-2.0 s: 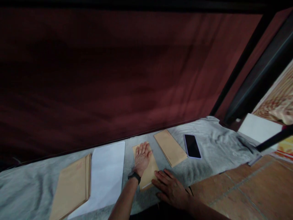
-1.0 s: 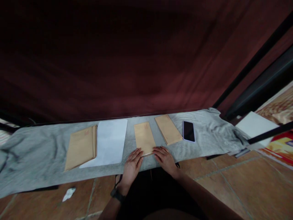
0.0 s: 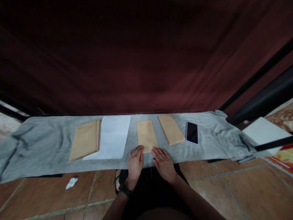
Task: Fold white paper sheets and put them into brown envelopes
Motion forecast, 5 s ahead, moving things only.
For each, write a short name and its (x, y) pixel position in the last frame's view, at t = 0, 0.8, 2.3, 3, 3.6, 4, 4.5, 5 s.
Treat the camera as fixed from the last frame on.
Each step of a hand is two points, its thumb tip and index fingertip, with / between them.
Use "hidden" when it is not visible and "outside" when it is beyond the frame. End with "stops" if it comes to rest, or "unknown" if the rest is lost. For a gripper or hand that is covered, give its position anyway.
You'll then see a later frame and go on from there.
left hand: (142, 153)/(145, 148) (144, 158)/(144, 152) (146, 149)/(143, 148) (153, 131)/(153, 125) (155, 138)/(156, 131) (153, 152)/(156, 142) (153, 166)/(156, 152) (153, 165)/(157, 152)
right hand: (155, 160)/(151, 151) (155, 159)/(152, 150) (154, 155)/(151, 151) (152, 158)/(149, 150) (152, 159)/(149, 151) (156, 156)/(151, 150) (154, 153)/(149, 146) (152, 137)/(151, 130)

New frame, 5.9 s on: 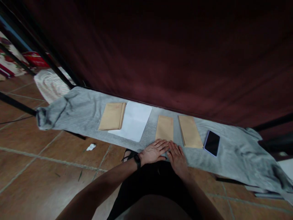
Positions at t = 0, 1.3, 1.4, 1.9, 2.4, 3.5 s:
left hand: (167, 160)/(171, 148) (173, 132)/(173, 125) (173, 130)/(173, 123) (171, 138)/(173, 131) (166, 154)/(169, 144) (159, 148)/(160, 143)

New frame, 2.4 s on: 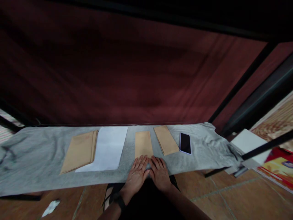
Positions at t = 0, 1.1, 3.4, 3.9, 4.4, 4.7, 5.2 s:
brown envelope: (144, 145) (144, 146) (163, 135) (164, 137) (164, 137) (165, 139) (166, 140)
left hand: (148, 171)/(150, 159) (140, 168)/(141, 161) (167, 150)/(165, 148) unknown

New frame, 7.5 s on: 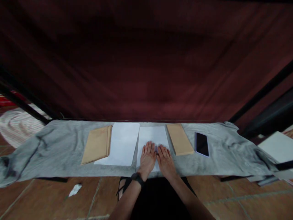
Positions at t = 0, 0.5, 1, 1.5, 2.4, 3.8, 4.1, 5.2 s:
left hand: (154, 153)/(154, 144) (152, 149)/(150, 141) (153, 136)/(151, 130) (153, 160)/(152, 150) (156, 174)/(154, 157) (147, 171)/(151, 159) (158, 168)/(160, 155) (140, 162)/(140, 165)
right hand: (158, 156)/(157, 148) (159, 158)/(161, 148) (158, 158)/(161, 148) (158, 153)/(159, 145) (157, 165)/(155, 155) (166, 171)/(161, 160) (168, 173)/(161, 162) (175, 158)/(173, 151)

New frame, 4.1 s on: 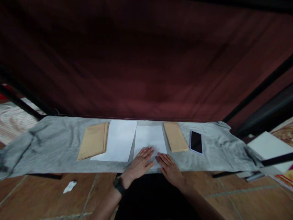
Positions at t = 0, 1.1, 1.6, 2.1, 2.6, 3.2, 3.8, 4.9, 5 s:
left hand: (154, 164)/(156, 152) (136, 158)/(136, 161) (136, 148)/(132, 140) (136, 148)/(137, 142) (136, 149)/(139, 142) (147, 149)/(144, 140) (147, 149)/(144, 141) (153, 141)/(150, 135) (151, 141)/(148, 134)
right hand: (163, 169)/(156, 158) (171, 155)/(168, 148) (165, 148)/(169, 138) (164, 150)/(164, 146) (151, 151)/(151, 143) (156, 151)/(158, 142) (148, 144)/(147, 138) (156, 144)/(158, 136) (156, 144)/(159, 136)

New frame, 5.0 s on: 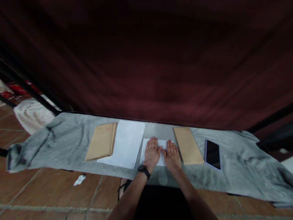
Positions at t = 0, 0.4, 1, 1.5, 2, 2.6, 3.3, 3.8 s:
left hand: (159, 147)/(156, 139) (152, 152)/(149, 142) (153, 153)/(149, 143) (153, 153)/(150, 144) (165, 174)/(165, 160) (164, 175)/(163, 160) (160, 173)/(156, 157) (155, 173)/(153, 158)
right hand: (164, 151)/(168, 143) (165, 151)/(169, 143) (159, 156)/(161, 147) (167, 162)/(171, 151) (167, 162)/(171, 152) (172, 176)/(175, 162) (169, 175)/(171, 162) (163, 169)/(165, 157)

